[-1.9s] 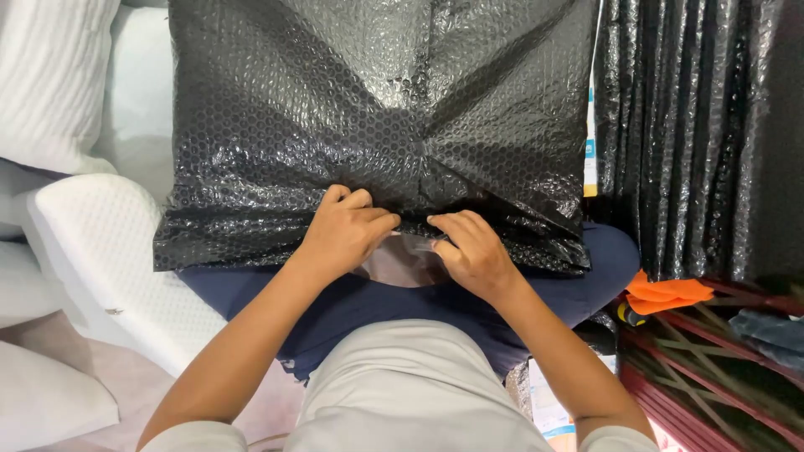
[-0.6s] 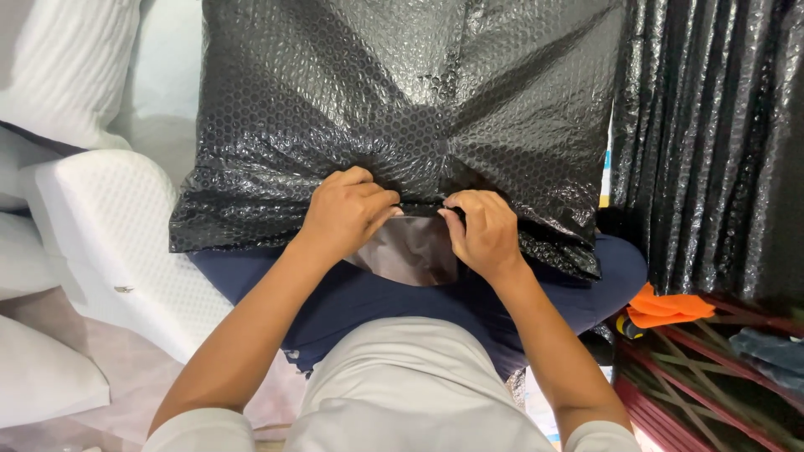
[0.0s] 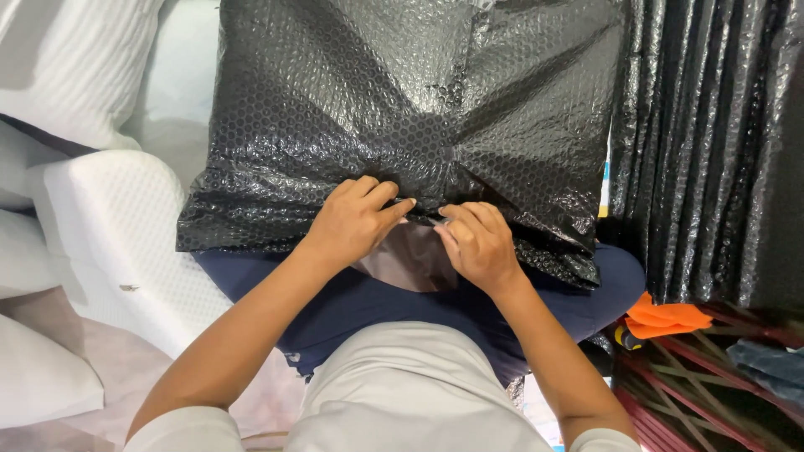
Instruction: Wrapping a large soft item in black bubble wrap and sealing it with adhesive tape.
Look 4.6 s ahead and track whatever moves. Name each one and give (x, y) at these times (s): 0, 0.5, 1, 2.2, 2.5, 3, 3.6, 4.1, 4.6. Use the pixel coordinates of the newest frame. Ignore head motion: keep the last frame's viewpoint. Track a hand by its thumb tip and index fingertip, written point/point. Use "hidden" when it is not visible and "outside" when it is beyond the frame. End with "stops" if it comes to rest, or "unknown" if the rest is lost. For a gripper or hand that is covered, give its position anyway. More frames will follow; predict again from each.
short strip of clear tape: (430, 223) (421, 209) (427, 210) (421, 208) (424, 208) (420, 207) (426, 203) (425, 196) (436, 183)
left hand: (407, 214)/(409, 201) (401, 208)/(405, 205) (401, 205)/(402, 200) (404, 199)/(402, 196) (405, 199)/(403, 197) (404, 206)/(401, 204) (406, 202)/(402, 198) stops
right hand: (436, 221)/(447, 222) (422, 216)/(432, 206) (438, 201)/(439, 196) (431, 211)/(435, 207) (427, 217)/(437, 210) (427, 204)/(430, 208) (432, 203)/(439, 200) (431, 202)/(437, 195) (439, 195)/(448, 187)

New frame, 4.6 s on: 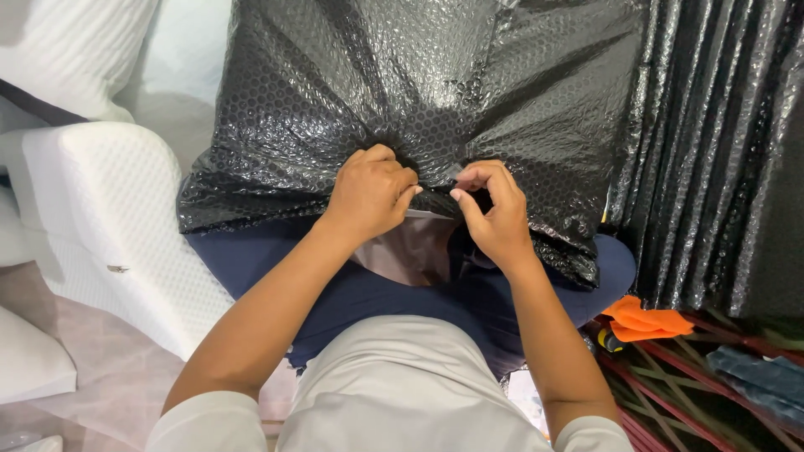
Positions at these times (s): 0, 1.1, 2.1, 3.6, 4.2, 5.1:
short strip of clear tape: (450, 175) (428, 194) (428, 195) (432, 184) stops
left hand: (414, 186)/(413, 183) (416, 185)/(412, 185) (417, 180)/(425, 181) (418, 178)/(425, 173) (418, 180)/(423, 167) (414, 183)/(421, 160)
right hand: (452, 186)/(461, 179) (438, 204)/(439, 199) (436, 197)/(439, 191) (436, 190)/(443, 192) (436, 184)/(446, 190) (433, 187)/(467, 186)

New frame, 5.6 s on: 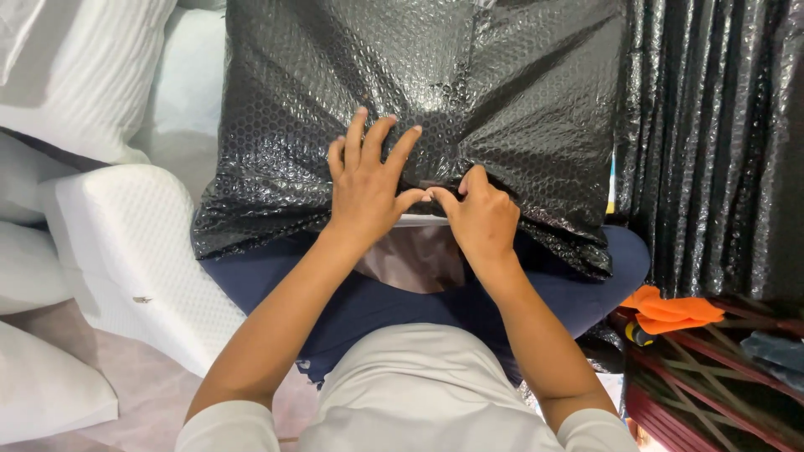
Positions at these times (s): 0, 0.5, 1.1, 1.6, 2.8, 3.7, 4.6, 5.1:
black bubble-wrapped package: (421, 90) (424, 93) (422, 72) (416, 72) (408, 72) (417, 63) (405, 91) (408, 96)
short strip of clear tape: (426, 187) (462, 169) stops
left hand: (422, 194)/(418, 129) (424, 194)/(413, 122) (428, 190)/(417, 118) (431, 190)/(412, 119) (424, 192)/(401, 120) (499, 219)/(513, 190) (567, 213)/(567, 206) (575, 212)/(586, 192)
right hand: (433, 196)/(467, 195) (467, 194)/(487, 199) (561, 232)/(552, 227) (590, 235)/(590, 226) (604, 241)/(599, 230) (619, 213)/(615, 211) (609, 204)/(600, 190) (614, 214)/(608, 195)

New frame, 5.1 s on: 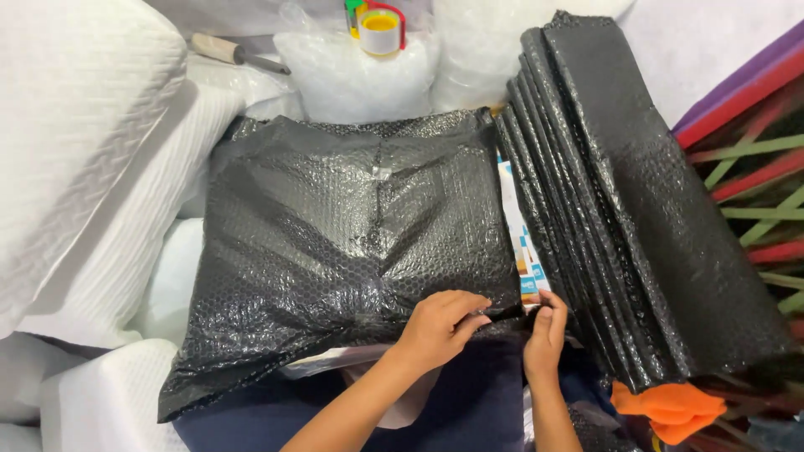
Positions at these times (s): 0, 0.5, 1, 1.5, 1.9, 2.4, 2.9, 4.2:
colorful tape dispenser with roll: (378, 28) (378, 28) (379, 9) outside (316, 151) (308, 318) (324, 354) (338, 363)
left hand: (484, 321)/(486, 303) (272, 220)/(276, 208) (264, 208)/(276, 194) (265, 204)/(275, 191) (275, 200)/(279, 189) (285, 297)/(307, 268) (328, 325)/(343, 295) (347, 332)/(363, 330)
right hand: (547, 310)/(541, 292) (466, 191)/(472, 160) (400, 45)/(400, 3) (399, 38)/(403, 17) (355, 192)/(358, 179) (367, 324)/(377, 280) (344, 320)/(352, 320) (380, 311)/(387, 318)

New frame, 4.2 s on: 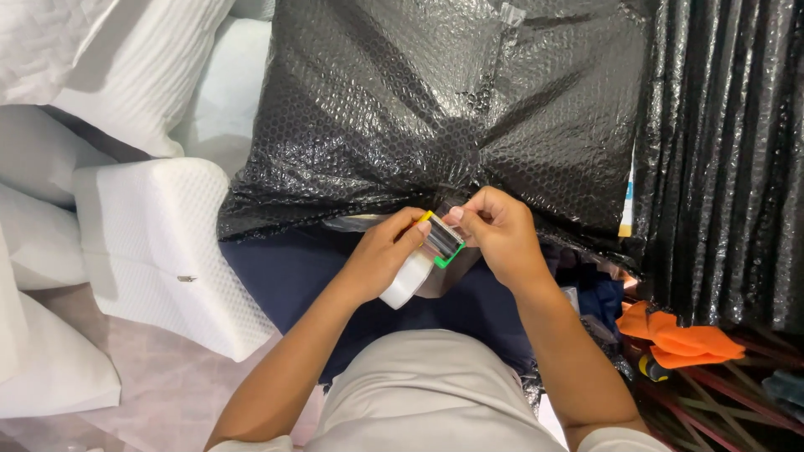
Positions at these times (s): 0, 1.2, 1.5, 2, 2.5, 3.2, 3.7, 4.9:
colorful tape dispenser with roll: (418, 257) (401, 258) (402, 255) (406, 245) (397, 248) (453, 96) outside outside
short strip of clear tape: hidden hidden hidden (442, 209) (451, 179) hidden hidden (477, 77)
left hand: (425, 226)/(436, 227) (417, 240)/(423, 232) (421, 239)/(424, 227) (422, 224)/(433, 215) (412, 222)/(431, 218) (388, 41)/(446, 49) outside (470, 127)/(468, 114)
right hand: (457, 211)/(462, 221) (435, 228)/(437, 233) (434, 219)/(434, 230) (440, 205)/(443, 214) (461, 178)/(456, 188) (470, 148)/(467, 128) outside (466, 124)/(477, 43)

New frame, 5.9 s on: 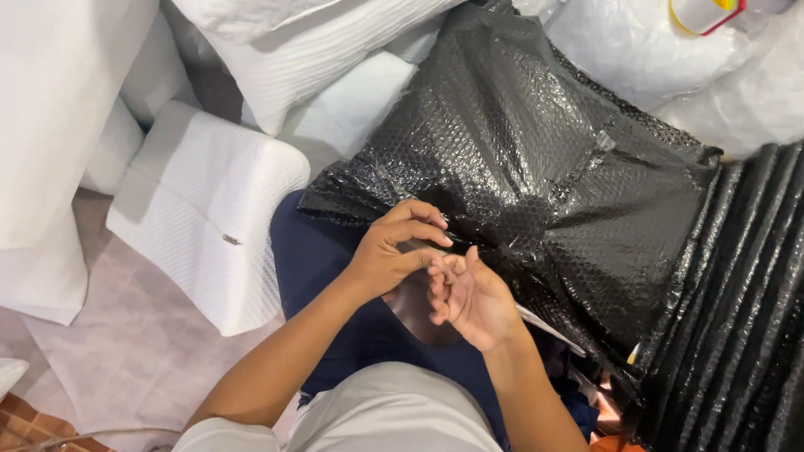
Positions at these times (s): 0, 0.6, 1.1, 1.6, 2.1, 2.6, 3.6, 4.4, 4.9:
black bubble-wrapped package: (534, 182) (534, 182) (538, 163) (540, 164) (550, 169) (543, 159) (560, 142) (559, 135) (572, 134)
short strip of clear tape: (441, 260) (385, 270) (380, 213) (405, 203) (410, 199) (415, 191) (294, 103) (313, 87) (325, 85)
left hand: (445, 260)/(446, 242) (355, 255)/(352, 224) (302, 201)/(308, 192) (314, 177)/(318, 163) (328, 139)/(330, 140) (300, 133)/(312, 142) (322, 131)/(341, 152) (323, 136)/(334, 143) (320, 137)/(323, 126)
right hand: (479, 246)/(437, 268) (396, 265)/(397, 265) (375, 245)/(386, 213) (399, 219)/(411, 199) (409, 218)/(417, 201) (411, 222)/(418, 192) (309, 138)/(306, 102) (329, 118)/(323, 84) (346, 121)/(336, 82)

